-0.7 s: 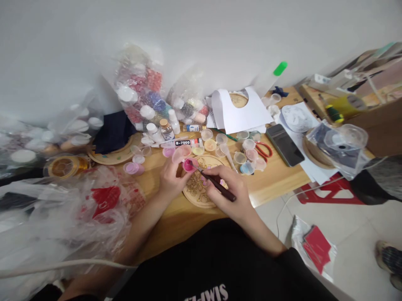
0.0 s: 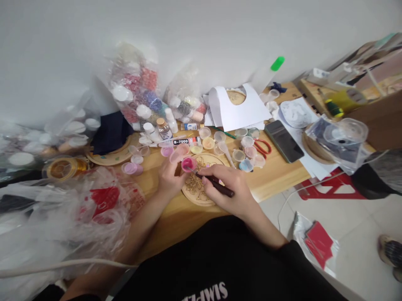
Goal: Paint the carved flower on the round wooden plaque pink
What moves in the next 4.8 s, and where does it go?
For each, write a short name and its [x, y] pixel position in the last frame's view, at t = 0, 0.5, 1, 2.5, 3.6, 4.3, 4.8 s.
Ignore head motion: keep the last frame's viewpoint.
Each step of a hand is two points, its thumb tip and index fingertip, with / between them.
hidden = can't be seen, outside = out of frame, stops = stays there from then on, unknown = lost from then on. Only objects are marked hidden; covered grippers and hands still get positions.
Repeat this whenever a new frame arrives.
dark-handled palette knife: [215, 184] [216, 179] [222, 179] [231, 167] [231, 176] stops
right hand: [204, 180]/[198, 183] [205, 176]/[198, 179] [210, 177]/[204, 174] [228, 168]/[226, 166] [222, 175]/[221, 173] [221, 177]/[220, 176] [221, 179]/[218, 177]

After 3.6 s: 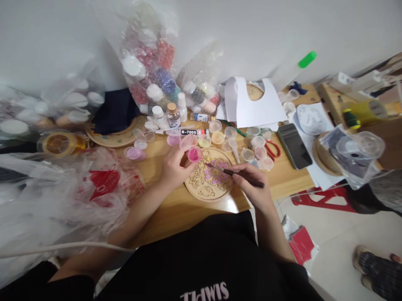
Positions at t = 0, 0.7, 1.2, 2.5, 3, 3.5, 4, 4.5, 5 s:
left hand: [196, 156]/[195, 148] [197, 156]/[194, 149] [197, 156]/[194, 151] [197, 156]/[194, 151] [199, 158]/[200, 152] stops
right hand: [229, 173]/[228, 171] [229, 175]/[227, 174] [228, 177]/[225, 175] [230, 178]/[223, 177] [226, 178]/[221, 178] stops

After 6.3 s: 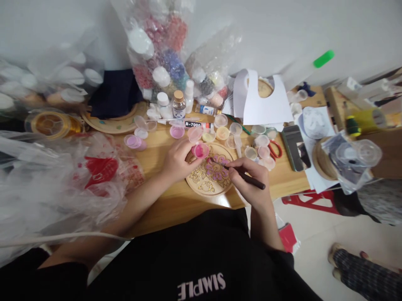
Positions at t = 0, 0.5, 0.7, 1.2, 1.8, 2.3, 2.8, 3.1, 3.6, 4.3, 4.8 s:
small cup of pink paint: [200, 150] [200, 150] [200, 150] [201, 150] [199, 150] [199, 152] [200, 151] [199, 150] [201, 152] [203, 152] [221, 144]
dark-handled palette knife: [241, 175] [239, 177] [240, 178] [241, 173] [255, 172] [232, 168] [237, 159] [237, 159] [242, 163] [239, 148] [262, 134]
left hand: [203, 152]/[200, 148] [203, 153]/[201, 148] [202, 152]/[200, 148] [202, 153]/[202, 148] [201, 151]/[205, 139] [198, 150]/[203, 146] [203, 151]/[205, 140] [203, 153]/[201, 144] [205, 154]/[204, 143] [208, 155]/[207, 145] [223, 149]/[225, 138]
right hand: [231, 170]/[226, 171] [228, 172]/[223, 174] [228, 172]/[223, 174] [230, 169]/[226, 171] [243, 165]/[242, 166] [217, 161]/[218, 162] [231, 152]/[231, 159] [233, 153]/[232, 160] [226, 162]/[225, 160] [223, 145]/[214, 140] [249, 132]/[229, 131]

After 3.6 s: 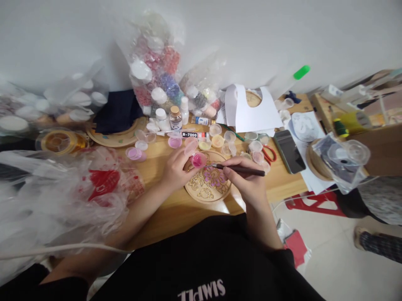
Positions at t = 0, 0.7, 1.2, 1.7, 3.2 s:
small cup of pink paint: [199, 160] [200, 160] [217, 151] [225, 150] [237, 148]
dark-handled palette knife: [236, 168] [232, 154] [252, 141] [256, 138] [267, 138]
clear plastic pipette: [233, 150] hidden hidden hidden [149, 121]
left hand: [202, 162]/[200, 151] [204, 162]/[203, 154] [218, 156]/[219, 145] [221, 154]/[220, 142] [139, 105]/[129, 108]
right hand: [221, 168]/[220, 166] [217, 153]/[209, 149] [239, 140]/[223, 139] [245, 137]/[226, 138] [256, 133]/[235, 135]

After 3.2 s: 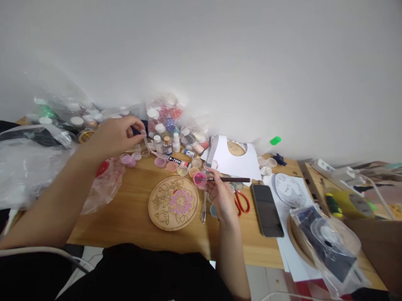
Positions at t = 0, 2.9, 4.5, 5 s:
small cup of pink paint: [200, 179] [189, 174] stops
dark-handled palette knife: [226, 179] [220, 177] stops
right hand: [213, 170]/[204, 169] [202, 165]/[194, 167] [199, 166]/[190, 165] [200, 166]/[191, 168]

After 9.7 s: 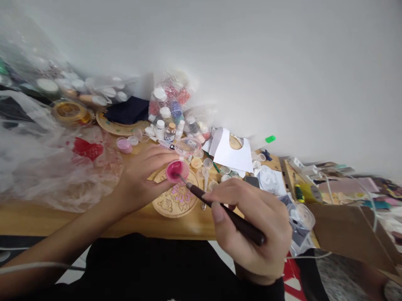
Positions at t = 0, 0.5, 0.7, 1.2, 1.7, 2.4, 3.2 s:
dark-handled palette knife: [221, 209] [221, 206] [220, 205] [219, 199] [215, 205] [224, 201] [217, 198]

